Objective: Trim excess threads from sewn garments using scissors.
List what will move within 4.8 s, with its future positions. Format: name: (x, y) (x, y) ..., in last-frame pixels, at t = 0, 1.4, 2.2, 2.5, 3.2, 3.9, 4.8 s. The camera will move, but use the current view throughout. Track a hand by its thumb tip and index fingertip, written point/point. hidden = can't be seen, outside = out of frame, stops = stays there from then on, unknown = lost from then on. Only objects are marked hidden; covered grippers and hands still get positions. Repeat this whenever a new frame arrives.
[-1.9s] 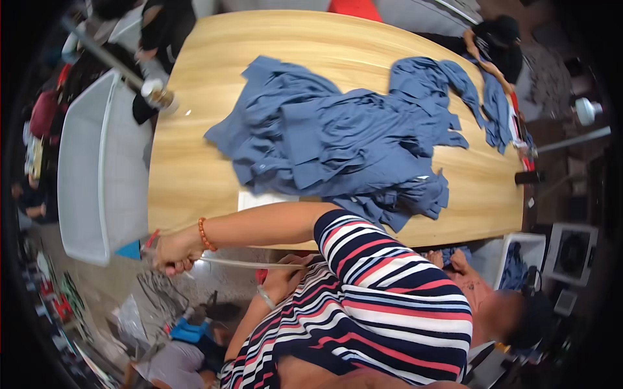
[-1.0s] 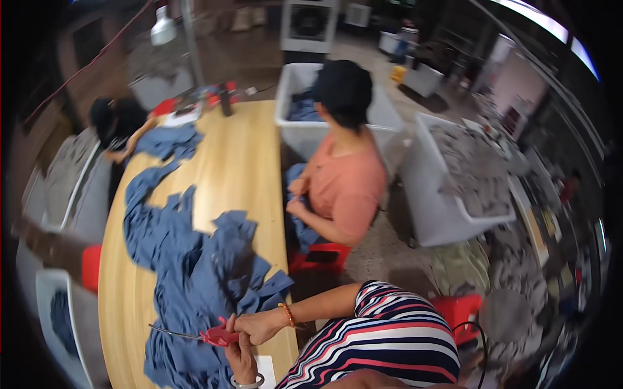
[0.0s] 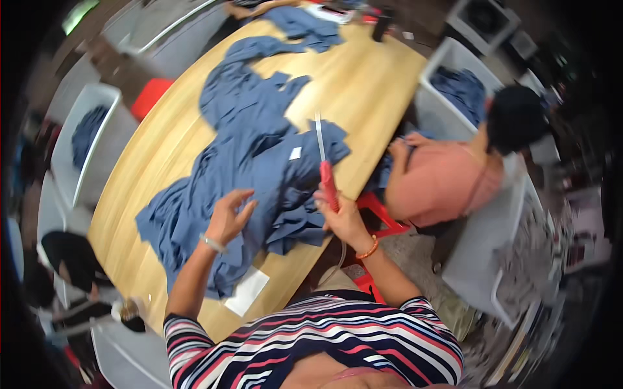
red-handled tool with long metal tip: (327, 180) (319, 155) (299, 196) (297, 250) (284, 220) (268, 224) (322, 178)
blue long-sleeved garment: (238, 136) (222, 194) (217, 198) (227, 199) (221, 195) (224, 199) (249, 183)
left hand: (253, 204)/(250, 193) (182, 304)/(178, 292) (226, 218)/(222, 219) (233, 220)/(237, 222) (224, 223)/(229, 222) (240, 230)/(241, 232) (304, 224)/(301, 212)
right hand: (319, 200)/(320, 196) (317, 171)/(317, 169) (306, 204)/(298, 192) (312, 249)/(306, 240) (298, 223)/(285, 215) (282, 229)/(277, 217) (317, 155)/(308, 157)

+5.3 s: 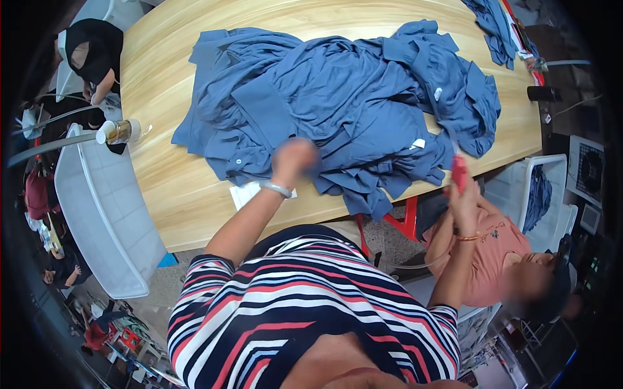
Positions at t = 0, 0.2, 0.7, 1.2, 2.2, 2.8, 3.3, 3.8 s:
red-handled tool with long metal tip: (458, 170) (394, 179) (362, 164) (384, 160) (372, 185) (450, 174) (489, 169) (346, 191)
blue long-sleeved garment: (326, 92) (324, 87) (325, 84) (325, 79) (327, 83) (385, 114) (472, 116) (471, 131)
left hand: (312, 147)/(312, 144) (312, 123)/(321, 128) (296, 105)/(296, 98) (314, 98)/(315, 94) (324, 124)/(323, 123) (433, 224)/(437, 220) (288, 161)/(285, 145) (279, 194)/(272, 181)
right hand: (453, 181)/(463, 160) (398, 195)/(400, 166) (368, 184)/(369, 159) (389, 177)/(392, 156) (379, 203)/(385, 187) (393, 176)/(394, 153) (480, 175)/(479, 178) (358, 198)/(352, 181)

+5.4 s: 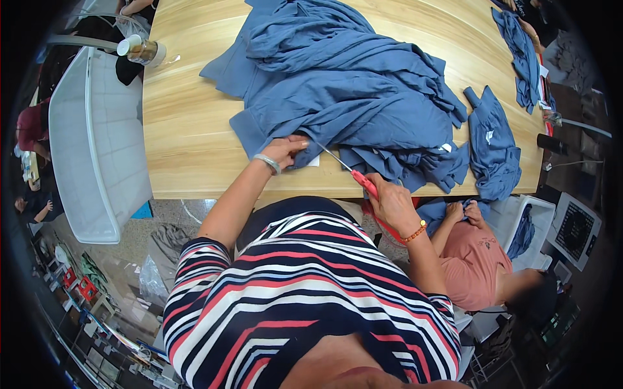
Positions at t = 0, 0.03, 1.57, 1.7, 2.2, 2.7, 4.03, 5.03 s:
red-handled tool with long metal tip: (363, 181) (363, 182) hidden hidden (462, 142) (442, 124) (396, 136) (307, 85)
blue long-sleeved garment: (346, 115) (346, 115) (426, 146) (494, 139) (492, 150) stops
blue long-sleeved garment: (336, 51) (336, 51) (336, 51) (336, 51) (350, 55) (335, 68) (343, 55) (325, 47)
left hand: (310, 147)/(309, 142) (308, 144)/(309, 141) (398, 230)/(412, 223) (380, 171)/(396, 156) (273, 62)/(277, 48) (263, 63)/(251, 44) (298, 51)/(290, 54) (266, 53)/(265, 54)
right hand: (371, 192)/(370, 180) (370, 193)/(369, 181) (451, 192)/(458, 180) (504, 176)/(510, 171) (460, 150)/(466, 137) (440, 132)/(446, 113) (400, 149)/(404, 126) (323, 108)/(327, 98)

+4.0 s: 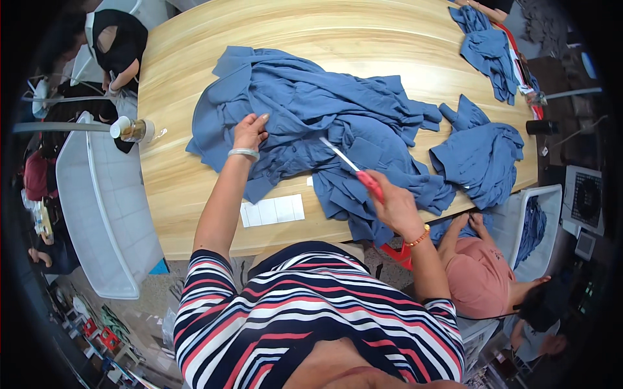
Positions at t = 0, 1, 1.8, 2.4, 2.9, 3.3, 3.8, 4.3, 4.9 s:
red-handled tool with long metal tip: (367, 181) (277, 150) (301, 165) (320, 187) (333, 200) (345, 215) (329, 220) stops
blue long-sleeved garment: (311, 107) (302, 101) (312, 90) (330, 100) (302, 112) (302, 124) (298, 121) (291, 121) (290, 122)
left hand: (268, 115)/(262, 119) (243, 118)/(243, 119) (258, 121)/(248, 113) (264, 112)/(247, 117) (265, 148)/(262, 148) (286, 157)/(284, 160) (280, 150)/(280, 150) (278, 171)/(278, 168) (276, 172)/(274, 172)
right hand: (373, 192)/(373, 169) (296, 169)/(298, 158) (313, 184)/(318, 175) (328, 205)/(333, 197) (345, 216)/(346, 209) (349, 226)/(353, 213) (334, 234)/(338, 221) (335, 229)/(337, 218) (333, 233)/(338, 225)

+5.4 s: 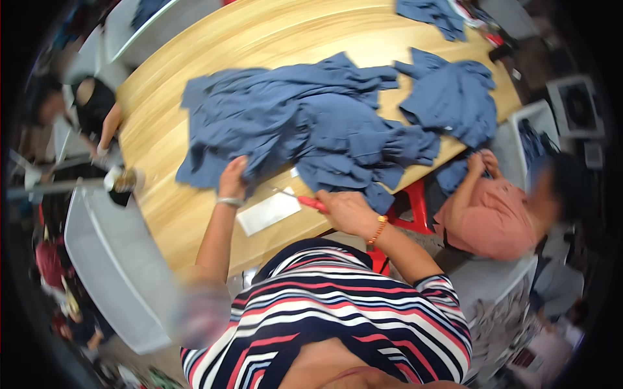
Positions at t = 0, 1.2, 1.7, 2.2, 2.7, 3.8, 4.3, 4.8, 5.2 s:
red-handled tool with long metal tip: (310, 202) (460, 124) (336, 150) (312, 146) (287, 139) (319, 172) (319, 195) (386, 151) (427, 122)
blue long-sleeved garment: (273, 107) (438, 91) (435, 90) (435, 90) (435, 90) (435, 90) (435, 90) hidden hidden
blue long-sleeved garment: hidden (318, 110) (303, 120) (302, 119) (301, 119) (303, 123) (303, 120) (430, 78) (436, 95)
left hand: (242, 160)/(243, 157) (330, 141)/(326, 131) (256, 130)/(255, 133) (248, 129)/(250, 130) (243, 128)/(248, 130) (268, 163)/(266, 161) (268, 162)/(269, 156) (397, 197)/(398, 193) (228, 137)/(221, 132)
right hand: (323, 208)/(325, 201) (455, 130)/(457, 127) (346, 160)/(339, 137) (321, 155)/(320, 141) (298, 147)/(300, 136) (330, 183)/(337, 174) (331, 200)/(334, 191) (467, 109)/(471, 96) (423, 131)/(425, 119)

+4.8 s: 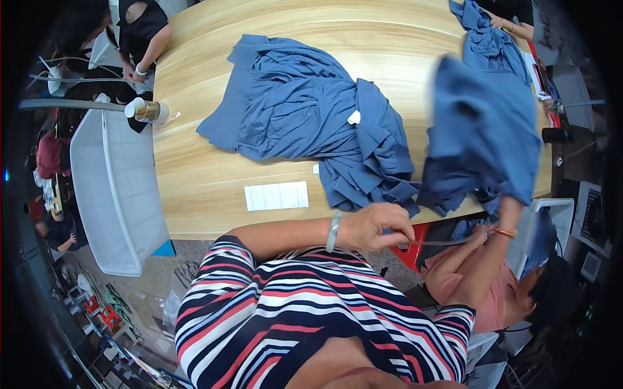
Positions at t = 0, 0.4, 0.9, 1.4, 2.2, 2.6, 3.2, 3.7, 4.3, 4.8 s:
red-handled tool with long metal tip: (411, 186) (461, 175) (408, 170) (334, 180) (336, 143) (328, 132) (324, 122) (313, 122) hidden hidden
blue long-sleeved garment: (482, 131) (481, 151) (481, 151) (481, 151) (481, 151) (481, 151) (481, 151) (481, 151) (481, 151) hidden
blue long-sleeved garment: (321, 122) (318, 118) (322, 121) (322, 121) (322, 117) (317, 118) (318, 115) (321, 112) (345, 124) (510, 159)
left hand: (403, 242)/(406, 239) (265, 108)/(260, 101) (301, 144)/(295, 131) (299, 127)/(295, 132) (285, 107)/(288, 109) (276, 99)/(281, 101) (278, 89)/(275, 97) (274, 97)/(276, 96) (339, 170)/(352, 155) (430, 239)/(451, 219)
right hand: (502, 177)/(511, 167) (454, 181)/(460, 170) (408, 181)/(410, 156) (347, 191)/(346, 173) (345, 155)/(348, 143) (339, 144)/(340, 133) (333, 135)/(338, 124) (323, 136)/(332, 127) (356, 179)/(358, 164) (517, 204)/(523, 197)

